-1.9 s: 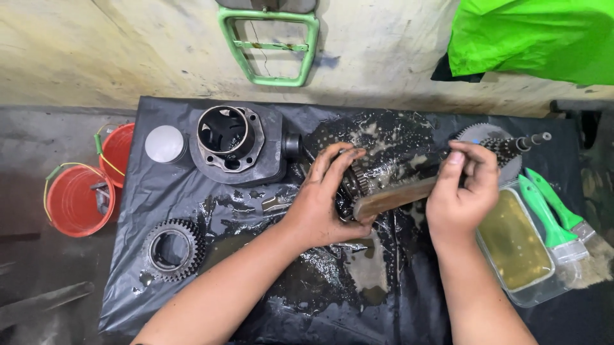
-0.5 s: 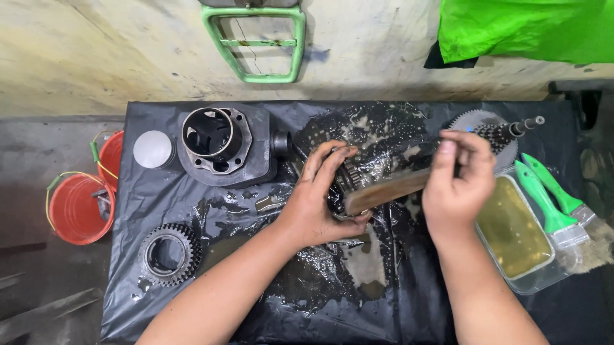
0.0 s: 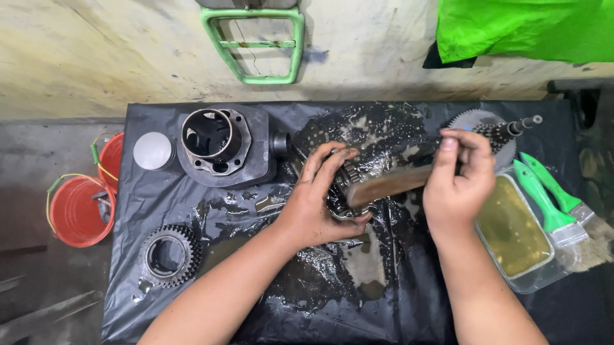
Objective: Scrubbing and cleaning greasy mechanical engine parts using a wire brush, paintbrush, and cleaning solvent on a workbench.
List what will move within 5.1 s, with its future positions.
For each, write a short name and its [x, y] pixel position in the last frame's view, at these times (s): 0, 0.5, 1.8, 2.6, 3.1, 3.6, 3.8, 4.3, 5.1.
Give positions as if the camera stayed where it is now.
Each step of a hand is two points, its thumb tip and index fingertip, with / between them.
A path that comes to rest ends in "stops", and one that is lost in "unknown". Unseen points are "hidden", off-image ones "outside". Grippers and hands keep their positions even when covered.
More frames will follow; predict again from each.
wire brush: [416, 178] [415, 182] [376, 217] [392, 201] [387, 208] [380, 211] [401, 187] [403, 186] [377, 217]
right hand: [456, 140]/[447, 134] [450, 145]/[439, 138] [393, 168]/[388, 166] [423, 159]/[415, 156] [416, 159]/[409, 157] [403, 164]/[398, 164] [433, 148]/[425, 144] [434, 147]/[429, 143] [397, 170]/[392, 168]

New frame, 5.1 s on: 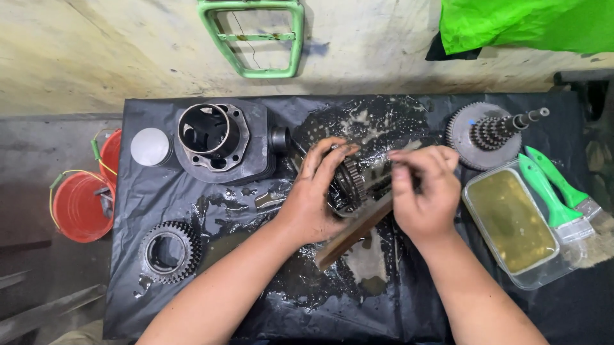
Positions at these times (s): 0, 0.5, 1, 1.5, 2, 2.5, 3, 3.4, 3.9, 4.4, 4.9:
wire brush: [378, 213] [370, 218] [376, 218] [417, 203] [574, 198] [556, 193] [541, 189] [402, 169] [403, 170] [408, 198] [425, 193]
left hand: [359, 219]/[352, 147] [361, 216]/[352, 146] [355, 221]/[358, 154] [364, 222]/[353, 153] [366, 220]/[355, 148] [367, 219]/[358, 148] [367, 219]/[355, 147] [369, 220]/[347, 139] [367, 222]/[346, 146] [365, 231]/[351, 149] [366, 235]/[357, 150]
right hand: [399, 164]/[393, 162] [390, 171]/[386, 168] [391, 169]/[384, 165] [466, 156]/[440, 143] outside/[560, 154] outside [570, 156]/[475, 157] [403, 191]/[405, 146] [405, 182]/[398, 148] [413, 178]/[422, 148] [450, 170]/[453, 149]

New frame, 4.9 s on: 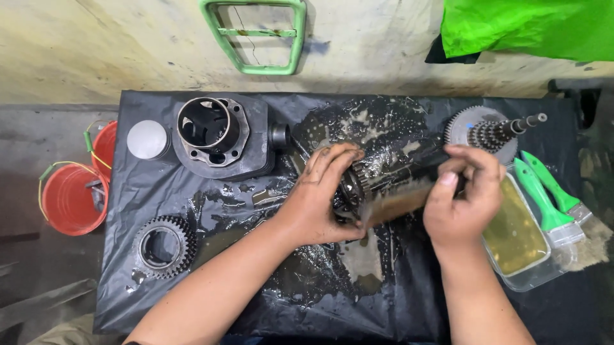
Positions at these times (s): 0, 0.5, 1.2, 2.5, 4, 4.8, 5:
dark greasy ring gear: [348, 191] [348, 193] [350, 192] [353, 187] [346, 190] [332, 177] [330, 172]
wire brush: [424, 195] [417, 195] [396, 208] [377, 222] [386, 215] [446, 200] [448, 200]
left hand: [364, 236]/[358, 150] [361, 230]/[359, 156] [369, 225]/[361, 158] [359, 229]/[353, 149] [365, 232]/[348, 150] [331, 206]/[340, 131] [311, 179]/[341, 133]
right hand: [450, 172]/[454, 152] [432, 164]/[438, 149] [394, 184]/[403, 159] [380, 199]/[385, 175] [399, 188]/[399, 175] [491, 184]/[462, 162] [489, 184]/[459, 159]

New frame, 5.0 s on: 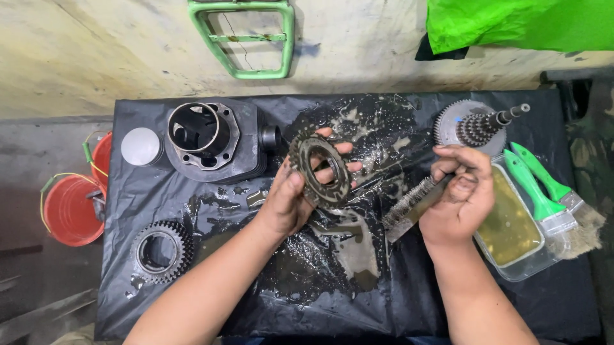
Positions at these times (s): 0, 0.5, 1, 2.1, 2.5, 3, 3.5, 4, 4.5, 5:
dark greasy ring gear: [319, 171] [327, 174] [321, 168] [326, 175] [328, 178] [328, 179] [322, 173] [309, 175] stops
wire brush: [436, 194] [383, 218] [465, 232] [444, 180] [441, 185] [437, 184] [406, 169] [408, 170] [350, 197] [362, 173]
left hand: [299, 179]/[329, 132] [317, 183]/[332, 137] [344, 197]/[315, 130] [346, 208]/[323, 138] [347, 211]/[323, 138] [346, 212]/[324, 138] [338, 201]/[322, 132] [284, 178]/[323, 130] [282, 179]/[326, 133] [278, 183]/[321, 143]
right hand: [473, 176]/[445, 153] [400, 205]/[398, 182] [484, 180]/[437, 180] [447, 160]/[412, 171] [436, 177]/[404, 181] [434, 173]/[397, 179] [414, 166]/[386, 150] [418, 178]/[406, 155] [348, 211]/[334, 184] [363, 187]/[353, 158]

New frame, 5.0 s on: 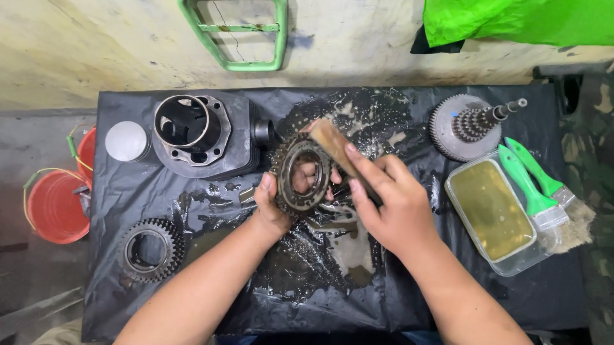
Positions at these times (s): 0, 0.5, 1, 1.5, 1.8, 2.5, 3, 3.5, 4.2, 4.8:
wire brush: [357, 169] [343, 197] [347, 187] [367, 162] [406, 150] [427, 231] [424, 240] [423, 240] [425, 235] [427, 229]
left hand: [270, 180]/[314, 138] [272, 179]/[317, 126] [294, 189]/[326, 130] [286, 191]/[321, 127] [285, 189]/[322, 128] stops
right hand: [357, 183]/[348, 153] [338, 209]/[323, 181] [346, 199]/[337, 172] [366, 175]/[362, 144] [396, 164]/[413, 131] [427, 217]/[424, 193] [483, 220]/[418, 209] [497, 220]/[422, 209] [444, 224]/[431, 205] [452, 227]/[445, 220]

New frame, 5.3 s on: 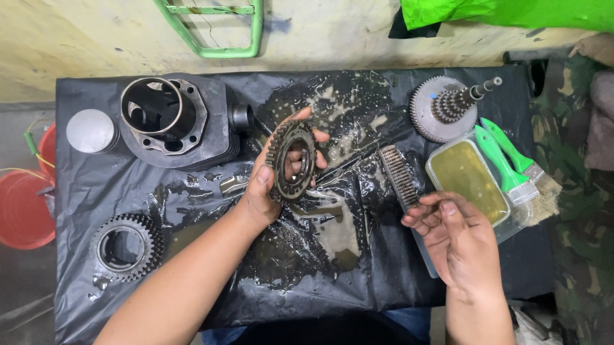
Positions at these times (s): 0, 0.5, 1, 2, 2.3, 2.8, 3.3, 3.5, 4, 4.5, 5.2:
green-handled paintbrush: [522, 162] [522, 162] [522, 162] [522, 162] [522, 162] [522, 162] [522, 162] [522, 162] [522, 162] [523, 160] [568, 159]
left hand: [270, 169]/[306, 113] [271, 169]/[307, 111] [272, 169]/[308, 112] [274, 168]/[307, 111] [272, 168]/[307, 111] [274, 169]/[306, 112] [278, 169]/[309, 113] [277, 170]/[308, 113] [279, 171]/[309, 113] [282, 173]/[311, 113] [284, 174]/[311, 114]
right hand: [446, 203]/[426, 202] [469, 201]/[429, 204] [455, 205]/[451, 199] [460, 203]/[444, 205] [492, 199]/[449, 194] [457, 188]/[469, 141] [516, 199]/[466, 170] [489, 194]/[471, 174] [540, 169]/[537, 163] [522, 162]/[528, 150] [550, 155]/[569, 149]

